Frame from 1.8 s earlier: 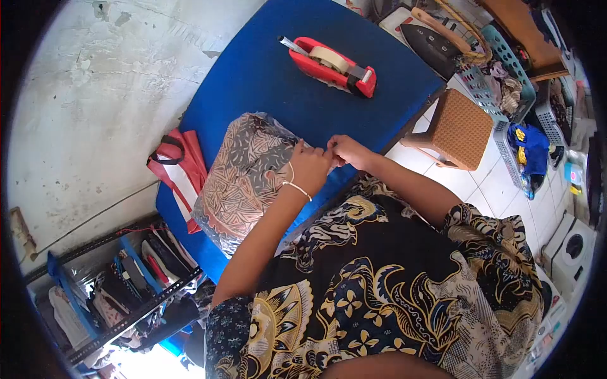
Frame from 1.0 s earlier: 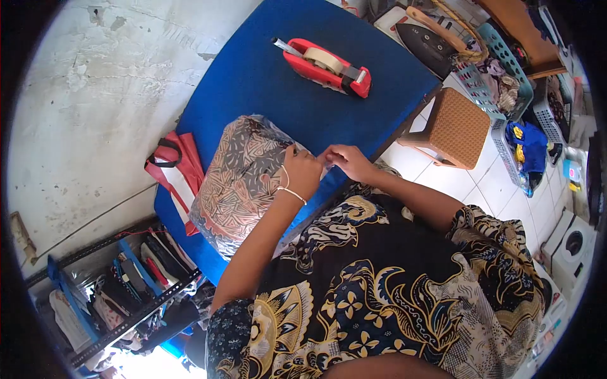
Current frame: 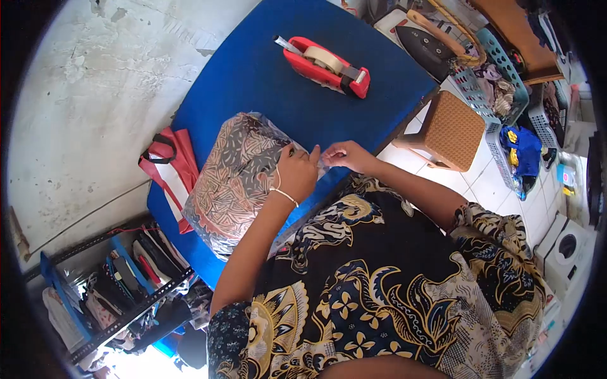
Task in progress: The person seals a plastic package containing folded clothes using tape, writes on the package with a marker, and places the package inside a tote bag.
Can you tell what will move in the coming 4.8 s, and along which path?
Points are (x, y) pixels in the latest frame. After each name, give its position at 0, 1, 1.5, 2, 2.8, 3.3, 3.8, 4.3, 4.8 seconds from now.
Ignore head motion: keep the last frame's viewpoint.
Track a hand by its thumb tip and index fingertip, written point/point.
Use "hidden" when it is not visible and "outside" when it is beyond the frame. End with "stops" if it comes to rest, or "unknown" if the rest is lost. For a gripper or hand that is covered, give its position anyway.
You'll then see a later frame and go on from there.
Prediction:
plastic-wrapped package of folded clothes: (239, 180) (241, 180) (241, 180) (240, 182) (240, 181) (239, 179) (240, 179) (251, 179) (250, 179)
left hand: (315, 167)/(316, 147) (324, 177)/(315, 173) (325, 168)/(317, 162) (311, 170)/(308, 165) (312, 168)/(306, 165) (310, 163)/(304, 161) (308, 166)/(305, 148) (226, 162)/(214, 155) (226, 161)/(213, 154)
right hand: (325, 160)/(325, 154) (332, 164)/(334, 159) (315, 163)/(313, 158) (354, 65)/(360, 62) (342, 161)/(350, 147) (318, 166)/(315, 146) (308, 139)/(297, 131) (353, 62)/(357, 75) (365, 112)/(384, 124)

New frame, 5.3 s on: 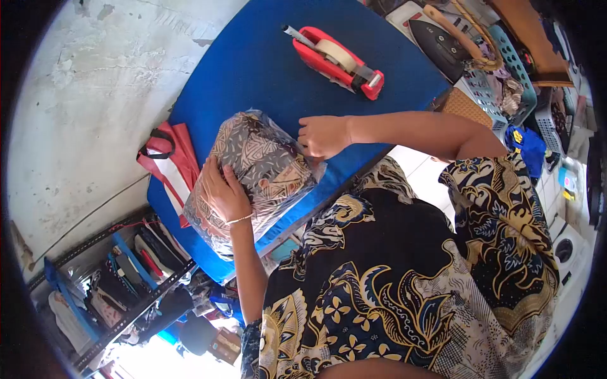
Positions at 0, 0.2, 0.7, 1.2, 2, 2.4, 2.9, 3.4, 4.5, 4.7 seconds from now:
right hand: (317, 165)/(315, 147) (310, 155)/(298, 131) (278, 131)/(311, 146) (363, 61)/(369, 59) (356, 116)/(367, 129) (286, 139)/(314, 148) (307, 153)/(313, 150) (360, 63)/(370, 63) (325, 176)/(325, 157) (321, 168)/(323, 149)

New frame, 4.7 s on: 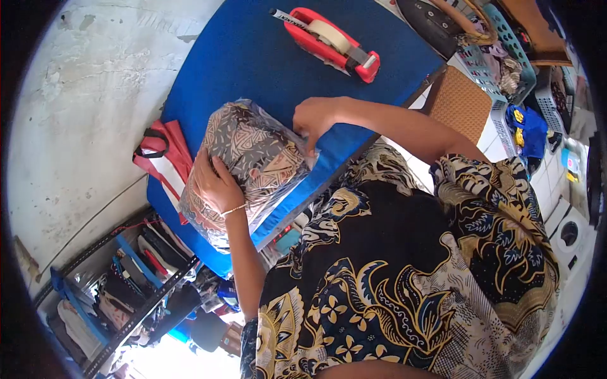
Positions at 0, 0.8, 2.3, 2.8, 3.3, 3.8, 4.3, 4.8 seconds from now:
plastic-wrapped package of folded clothes: (244, 169) (243, 168) (239, 172) (236, 157) (228, 152) stops
white permanent marker: (288, 19) (288, 19) (288, 19) (288, 19) (239, 110) (193, 270) (215, 285) (175, 200)
black marker cap: hidden hidden hidden hidden hidden (198, 253) (243, 271) hidden
left hand: (214, 158)/(204, 149) (215, 158)/(203, 150) (190, 188)/(165, 189) (252, 207)/(262, 211) (237, 224)/(257, 223) (237, 218)/(223, 218) (253, 269)/(265, 243) (279, 265)/(301, 258)
right hand: (314, 154)/(314, 133) (295, 132)/(291, 137) (289, 168)/(289, 140) (237, 118)/(205, 125) (300, 18)/(286, 0) (205, 249)/(190, 248) (215, 298)/(230, 273) (204, 206)/(200, 199)

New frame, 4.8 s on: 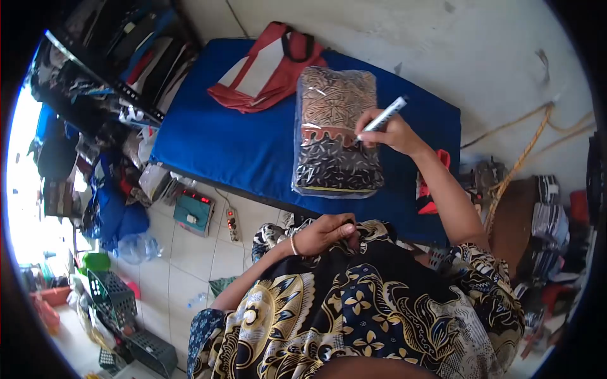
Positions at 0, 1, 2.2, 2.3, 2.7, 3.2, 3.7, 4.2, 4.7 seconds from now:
white permanent marker: (382, 118) (362, 109) (356, 85) (358, 82) (357, 80) (356, 78) (359, 73) (373, 101) (434, 153)
black marker cap: hidden hidden hidden hidden hidden hidden (316, 197) (316, 144) (390, 173)
left hand: (354, 228)/(353, 240) (348, 229)/(347, 242) (337, 217)/(336, 234) (335, 217)/(335, 233) unknown
right hand: (362, 140)/(360, 133) (347, 134)/(349, 128) (338, 106)/(344, 104) (339, 102)/(345, 100) (337, 98)/(344, 98) (336, 93)/(342, 94) (337, 85)/(343, 84) (341, 126)/(343, 118) (409, 167)/(412, 158)

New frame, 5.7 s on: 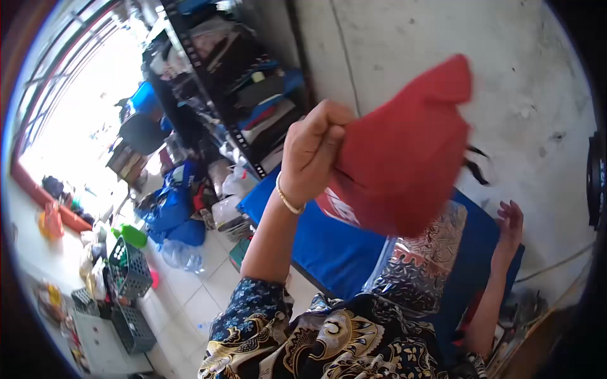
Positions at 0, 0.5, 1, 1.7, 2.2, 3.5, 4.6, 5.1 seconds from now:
red and white tote bag with black handles: (398, 156) (437, 237) (465, 252) (426, 291) (443, 272) (483, 146) (414, 235) (410, 250)
left hand: (340, 123)/(344, 126) (317, 169)/(331, 165) (436, 305)/(437, 283) (368, 232)/(368, 222) (355, 238)/(349, 209) (387, 123)/(388, 114) (366, 246)/(369, 242) (337, 266)/(341, 256)
right hand: (505, 216)/(509, 200) (510, 283)/(520, 261) (513, 286)/(527, 265) (510, 280)/(515, 256) (490, 309)/(502, 279) (540, 201)/(539, 186) (443, 276)/(437, 272) (445, 322)/(437, 316)

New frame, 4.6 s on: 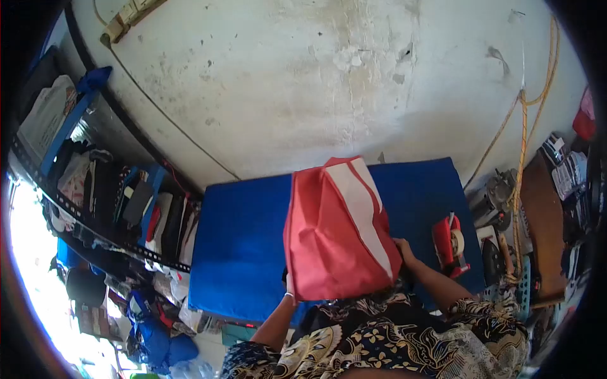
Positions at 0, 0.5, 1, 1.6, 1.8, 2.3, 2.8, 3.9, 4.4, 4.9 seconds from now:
plastic-wrapped package of folded clothes: (352, 279) (352, 279) (352, 279) (352, 279) (361, 265) (348, 228) (351, 241) (330, 266) (316, 246) (322, 243)
red and white tote bag with black handles: (337, 232) (333, 254) (318, 273) (280, 289) (280, 289) (273, 265) (286, 264) (315, 245) (303, 257) (300, 258)
left hand: (306, 268)/(307, 264) (292, 304)/(287, 295) (270, 308)/(271, 308) (166, 324)/(161, 314) outside/(345, 378) (366, 287)/(373, 276) (378, 313)/(391, 298) (352, 314)/(354, 297) (331, 321)/(329, 320) (326, 313)/(330, 310)
right hand: (390, 242)/(382, 243) (419, 279)/(408, 281) (447, 275)/(443, 275) (345, 360)/(327, 306) (328, 289)/(327, 243) (294, 211)/(309, 199) (303, 236)/(318, 216) (324, 308)/(304, 263) (310, 295)/(290, 260) (324, 293)/(315, 283)

